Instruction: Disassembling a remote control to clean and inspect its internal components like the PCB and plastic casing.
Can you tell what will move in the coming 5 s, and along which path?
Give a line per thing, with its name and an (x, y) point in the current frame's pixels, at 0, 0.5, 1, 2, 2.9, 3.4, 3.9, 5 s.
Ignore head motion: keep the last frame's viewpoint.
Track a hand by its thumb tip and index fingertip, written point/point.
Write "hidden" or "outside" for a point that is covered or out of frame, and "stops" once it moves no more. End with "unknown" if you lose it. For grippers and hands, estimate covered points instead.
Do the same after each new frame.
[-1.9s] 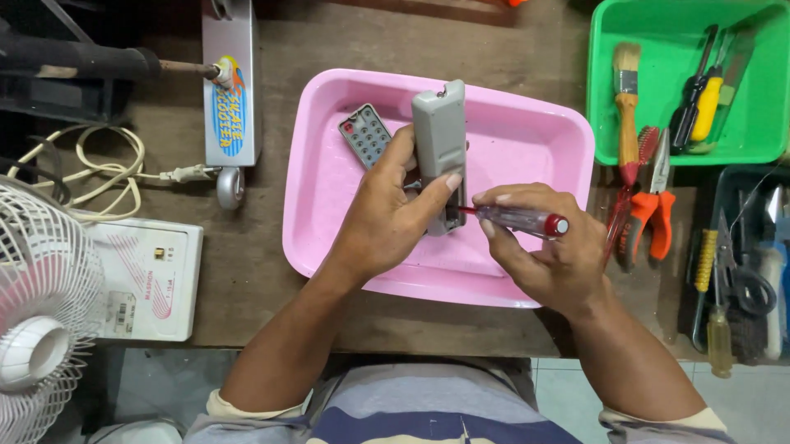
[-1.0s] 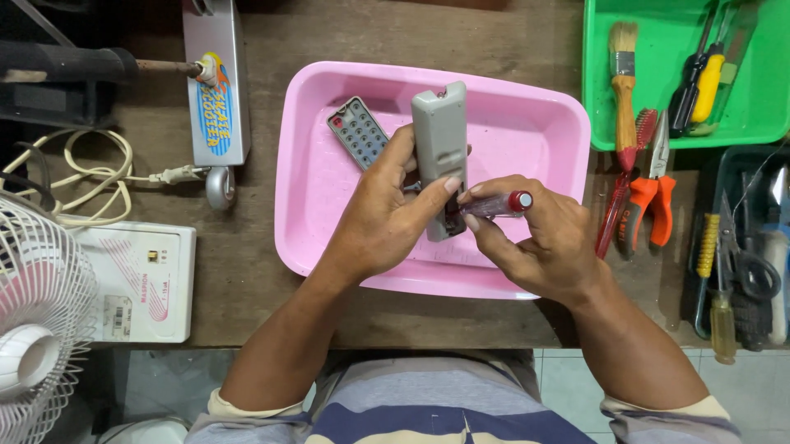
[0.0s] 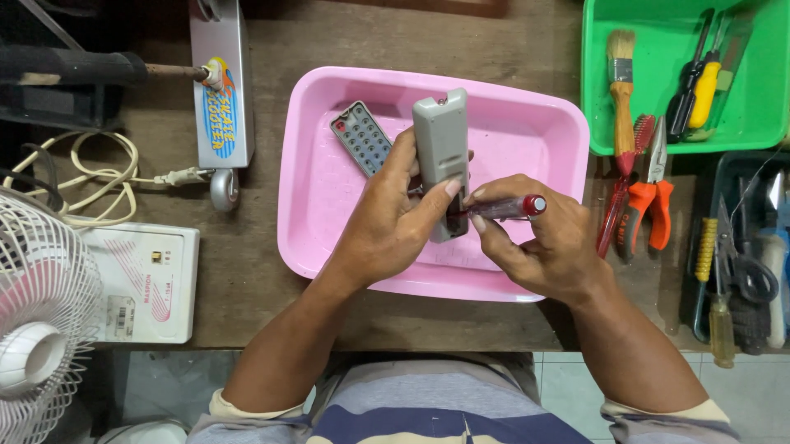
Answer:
gray remote control back casing: (443, 162) (435, 154) (426, 148) (421, 142) (441, 129) (443, 128) (435, 131) (421, 174)
red and clear tester screwdriver: (506, 207) (543, 194) (533, 168) (509, 163) (533, 194) (575, 164) (549, 182) (555, 150)
left hand: (454, 181)/(455, 143) (449, 176)/(447, 132) (442, 176)/(441, 126) (399, 130)/(431, 116) (416, 142)/(429, 120) (432, 146)/(431, 124) (429, 140)/(422, 126) (432, 154)/(416, 121)
right hand: (476, 217)/(485, 191) (511, 206)/(518, 184) (525, 175)/(514, 168) (494, 184)/(485, 168) (487, 192)/(504, 156) (531, 170)/(516, 151) (491, 199)/(522, 140) (565, 155)/(520, 136)

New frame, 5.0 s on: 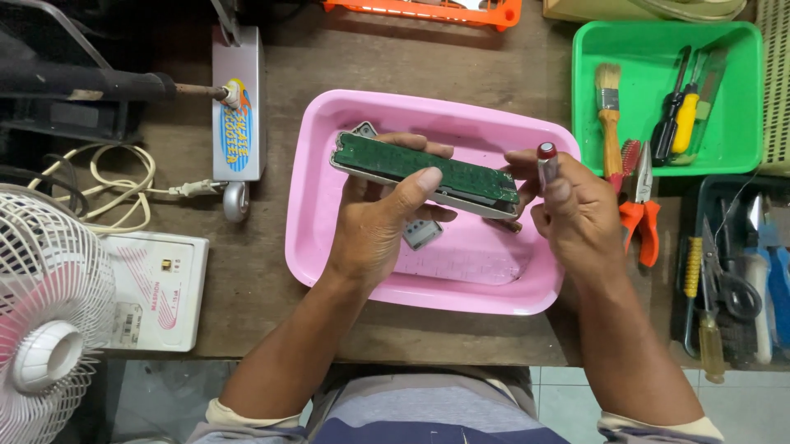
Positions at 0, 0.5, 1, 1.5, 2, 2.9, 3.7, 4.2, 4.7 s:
red and clear tester screwdriver: (548, 170) (608, 181) (559, 200) (525, 211) (525, 210) (579, 267) (547, 258) (552, 260) (603, 271)
right hand: (556, 175)/(515, 158) (647, 158)/(577, 168) (507, 253)/(540, 162) (493, 214)/(505, 179) (489, 215)/(505, 179) (564, 272)/(569, 240) (516, 253)/(533, 224) (528, 242)/(528, 227) (610, 282)/(603, 245)

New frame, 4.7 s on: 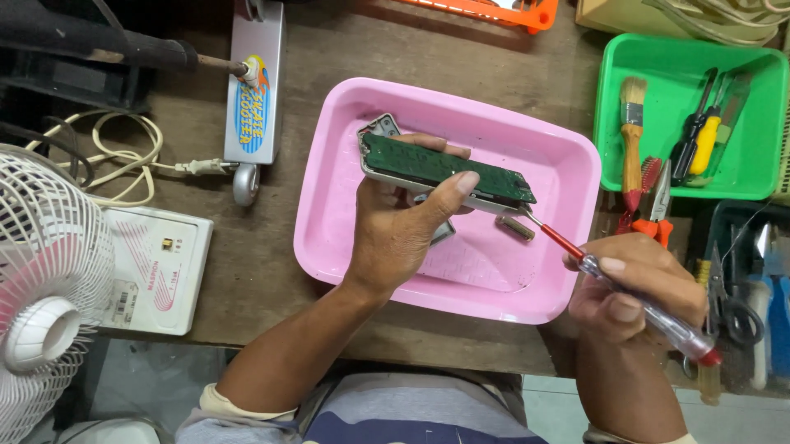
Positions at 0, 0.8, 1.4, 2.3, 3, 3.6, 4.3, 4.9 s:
red and clear tester screwdriver: (623, 290) (548, 231) (549, 232) (562, 234) (661, 250) (627, 182) (657, 251) (580, 266)
right hand: (631, 301)/(624, 263) (516, 225)/(528, 187) (515, 224)/(522, 195) (512, 237)/(544, 181) (681, 284)/(639, 227) (682, 162)/(624, 175) (682, 254)/(639, 232) (556, 258)/(565, 238)

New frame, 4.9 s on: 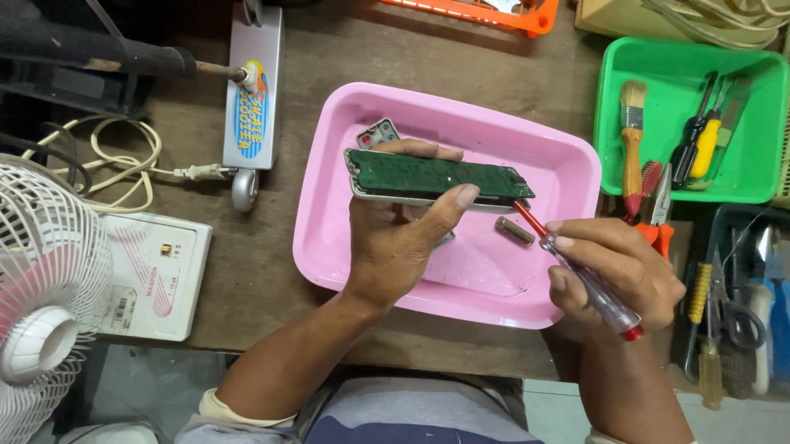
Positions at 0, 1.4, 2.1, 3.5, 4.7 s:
green and brown circuit board: (439, 175) (449, 178) (448, 179) (452, 185) (453, 186)
red and clear tester screwdriver: (581, 273) (583, 286) (599, 293) (552, 267) (567, 265)
left hand: (466, 190)/(437, 156) (465, 186)/(448, 160) (459, 184)/(444, 166) (458, 180)/(454, 169) (462, 191)/(454, 165)
right hand: (557, 265)/(566, 244) (562, 260)/(561, 255) (586, 283)/(576, 263) (538, 230)/(520, 214) (506, 274)/(543, 206)

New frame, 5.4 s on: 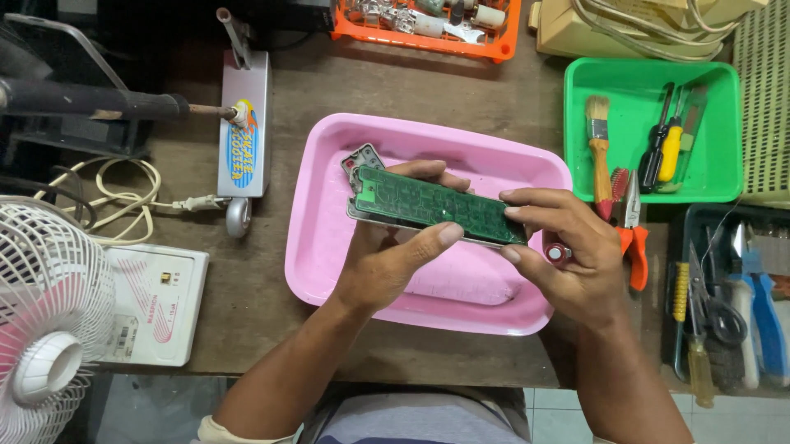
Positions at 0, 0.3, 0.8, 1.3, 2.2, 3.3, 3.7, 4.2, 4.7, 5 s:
gray remote control back casing: (434, 228) (440, 222) (431, 213) (468, 233) (488, 226) (486, 222) (482, 216) (485, 217) (491, 224) (494, 223)
green and brown circuit board: (439, 206) (445, 201) (435, 196) (483, 236) hidden (517, 231) (507, 245) (509, 241) (526, 231) (527, 229)
red and clear tester screwdriver: (558, 253) (560, 244) (538, 249) (556, 250) (576, 248) (610, 234) (614, 231) (611, 232) (614, 231) (616, 224)
left hand: (455, 229)/(440, 171) (465, 244)/(439, 154) (453, 231)/(439, 169) (483, 265)/(492, 211) (495, 254)/(503, 197) (495, 255)/(491, 206) (487, 241)/(489, 199) (494, 247)/(496, 205) (496, 262)/(483, 195) (491, 261)/(477, 195)
right hand: (504, 248)/(513, 214) (513, 237)/(511, 208) (492, 248)/(496, 224) (511, 241)/(512, 212) (528, 226)/(534, 194) (559, 223)/(561, 194) (564, 216)/(564, 196) (563, 216)/(565, 196) (562, 222)/(566, 193) (578, 219)/(561, 188)

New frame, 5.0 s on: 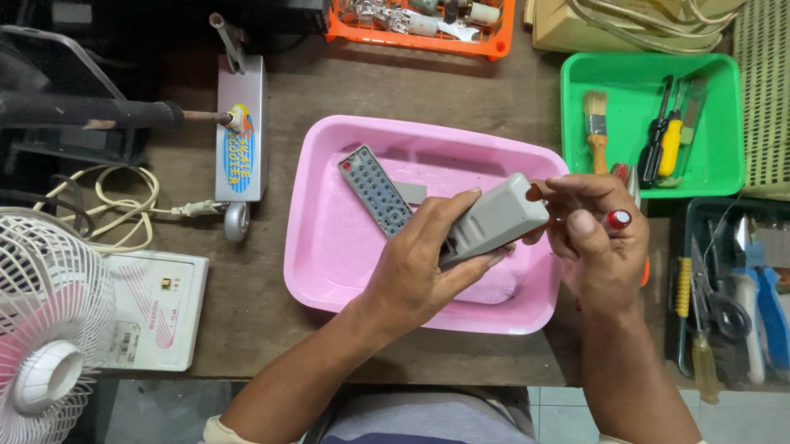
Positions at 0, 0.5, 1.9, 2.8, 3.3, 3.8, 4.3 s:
gray remote control back casing: (491, 222) (495, 231) (482, 260) (477, 257) (477, 255) (466, 237) (454, 233)
green and brown circuit board: (525, 227) hidden (493, 215) (494, 208) (493, 207) (471, 185) (460, 176)
red and clear tester screwdriver: (615, 221) (580, 225) (560, 232) (553, 220) (549, 220) (581, 221) (489, 284)
left hand: (490, 260)/(474, 194) (500, 271)/(482, 200) (484, 230)/(505, 261) (485, 228)/(504, 254) (486, 225)/(505, 250) (464, 203)/(491, 243) (453, 200)/(478, 238)
right hand: (576, 216)/(559, 185) (526, 229)/(524, 183) (500, 241)/(513, 168) (504, 234)/(507, 165) (497, 231)/(502, 162) (547, 206)/(550, 160) (492, 271)/(457, 236)

